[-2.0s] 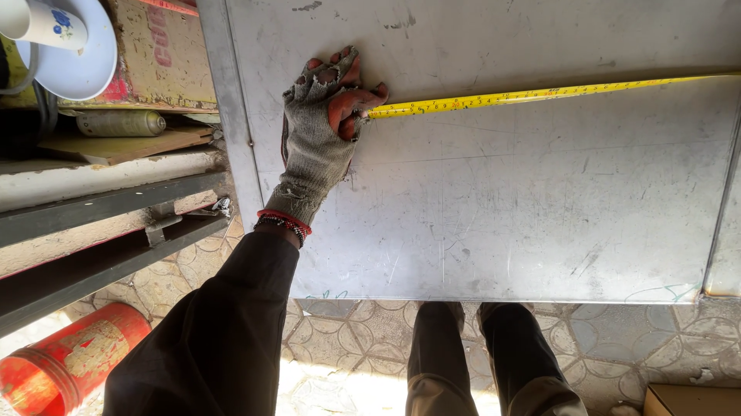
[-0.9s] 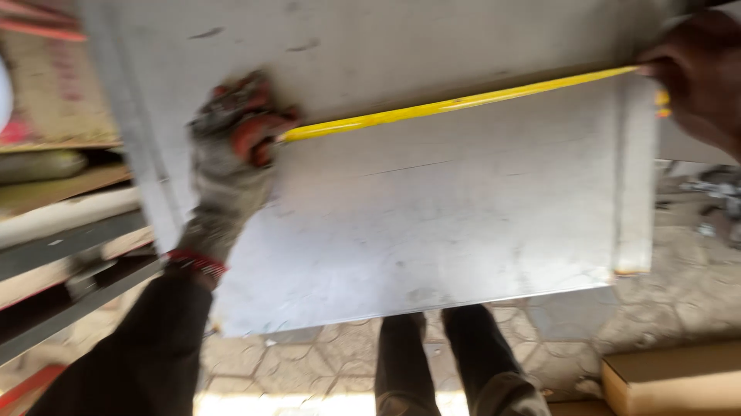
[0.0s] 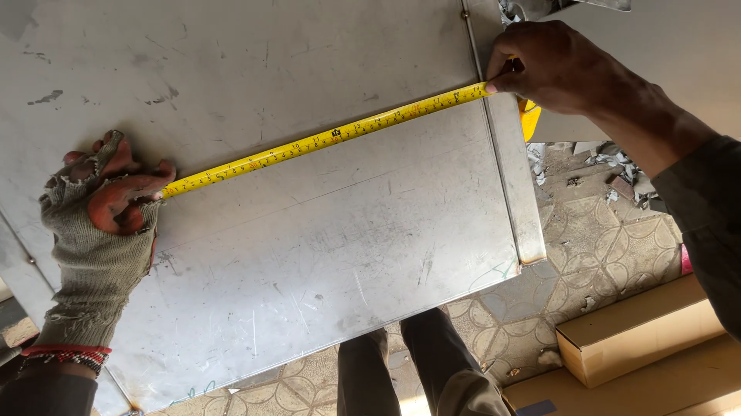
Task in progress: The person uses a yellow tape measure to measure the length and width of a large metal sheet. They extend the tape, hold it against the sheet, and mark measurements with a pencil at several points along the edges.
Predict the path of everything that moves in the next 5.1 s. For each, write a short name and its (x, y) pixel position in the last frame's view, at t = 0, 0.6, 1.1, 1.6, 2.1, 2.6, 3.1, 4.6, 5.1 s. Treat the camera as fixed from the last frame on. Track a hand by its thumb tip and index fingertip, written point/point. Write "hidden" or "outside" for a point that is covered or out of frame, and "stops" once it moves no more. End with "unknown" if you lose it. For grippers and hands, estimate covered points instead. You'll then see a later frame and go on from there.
yellow tape measure: (330, 136) (329, 137) (336, 137) (332, 134) (337, 131) (335, 133) (332, 132) (333, 129) (343, 91)
left hand: (130, 192)/(170, 173) (128, 187)/(164, 176) (131, 195)/(165, 176) (118, 184)/(149, 172) (116, 191)/(152, 169) (113, 197)/(150, 176) (115, 194)/(150, 176) (125, 196)/(140, 170) (47, 141)/(86, 109)
right hand: (488, 88)/(497, 86) (488, 94)/(496, 89) (488, 94)/(497, 91) (486, 91)/(495, 85) (491, 86)/(497, 79) (491, 86)/(498, 80) (486, 87)/(494, 80) (484, 83)/(498, 80) (544, 73)/(541, 63)

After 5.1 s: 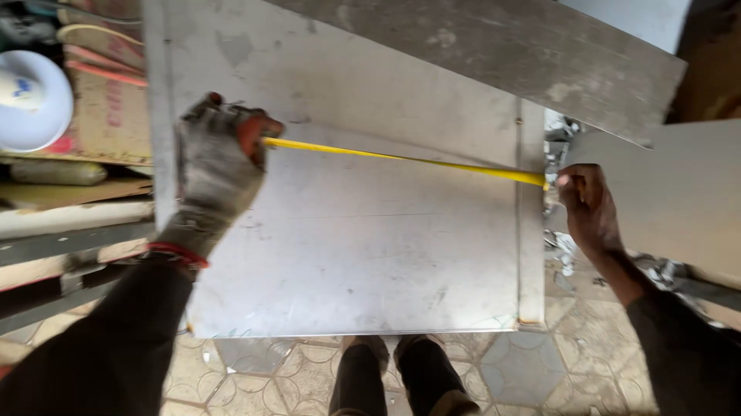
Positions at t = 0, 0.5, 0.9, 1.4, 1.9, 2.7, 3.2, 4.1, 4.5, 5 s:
yellow tape measure: (417, 161) (428, 160) (465, 174) (527, 193) (376, 162) outside outside outside outside outside
left hand: (254, 145)/(280, 135) (251, 128)/(272, 126) (243, 100)/(276, 99) (389, 123)/(395, 124) (200, 116)/(229, 102) outside outside outside outside outside
right hand: (561, 184)/(563, 176) (535, 212)/(544, 187) (578, 233)/(564, 214) (561, 225)/(562, 238) (445, 182)/(454, 210) outside outside outside outside outside

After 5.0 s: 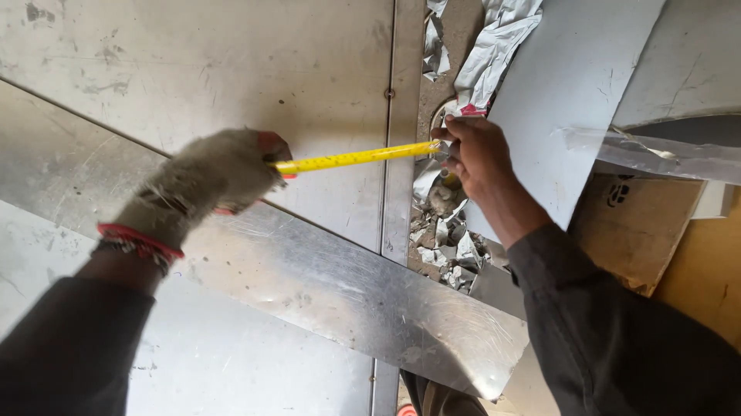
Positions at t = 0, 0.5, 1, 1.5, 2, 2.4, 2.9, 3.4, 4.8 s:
yellow tape measure: (347, 158) (329, 121) (356, 129) (355, 121) (356, 120) (356, 118) (356, 124) (326, 241) outside
left hand: (282, 183)/(299, 166) (261, 123)/(303, 105) (267, 122)/(317, 109) (267, 120)/(310, 109) (266, 116)/(312, 112) (265, 121)/(307, 113) (274, 140)/(311, 126) (234, 268)/(245, 257) outside
right hand: (442, 118)/(442, 121) (418, 121)/(423, 120) (420, 118)/(423, 121) (418, 118)/(425, 121) (419, 111)/(432, 125) (418, 109)/(425, 119) (417, 117)/(424, 125) (397, 228)/(405, 228) outside

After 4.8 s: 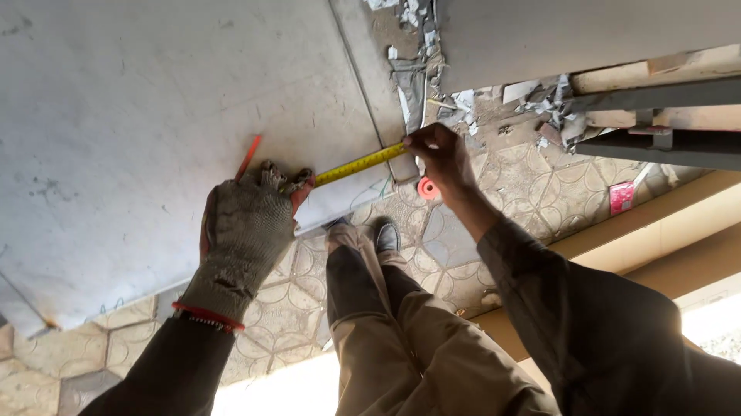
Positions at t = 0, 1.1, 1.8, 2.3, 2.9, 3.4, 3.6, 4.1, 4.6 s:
yellow tape measure: (353, 166) (354, 179) (352, 175) (326, 96) (291, 41) (315, 66) (311, 67) stops
left hand: (302, 201)/(300, 167) (294, 223)/(314, 188) (290, 219)/(308, 188) (268, 149)/(275, 114) (202, 81)/(204, 52) (192, 99)/(196, 81) (205, 105)/(208, 88) (216, 110)/(222, 93) (219, 110)/(226, 95)
right hand: (406, 139)/(413, 140) (403, 124)/(392, 120) (402, 138)/(405, 129) (382, 73)/(389, 65) (344, 21)/(339, 12) (320, 16)/(310, 19) (320, 22)/(310, 22) stops

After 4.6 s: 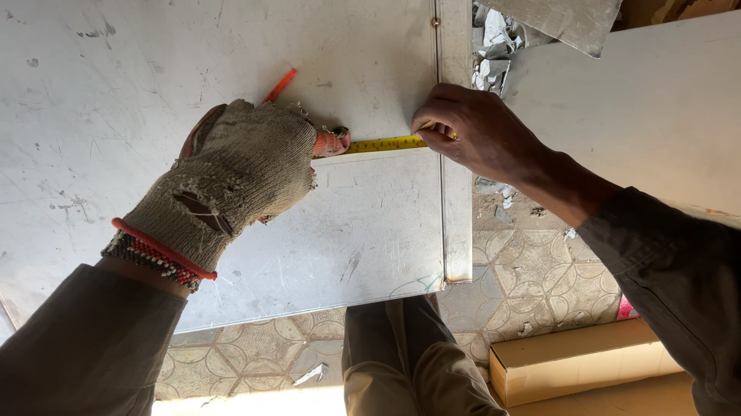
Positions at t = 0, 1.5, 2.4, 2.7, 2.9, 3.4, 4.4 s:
yellow tape measure: (382, 144) (390, 149) (195, 98) (185, 35) (275, 90) (338, 117) (159, 25)
left hand: (268, 144)/(279, 128) (297, 178)/(324, 152) (290, 148)/(282, 111) (314, 87)/(299, 89) (135, 50)/(141, 76) (134, 188)/(139, 189) (207, 337)/(209, 337)
right hand: (425, 130)/(415, 129) (435, 115)/(428, 118) (363, 120)/(352, 119) (271, 87)/(262, 95) (519, 63)/(503, 71) (501, 38)/(524, 67) outside

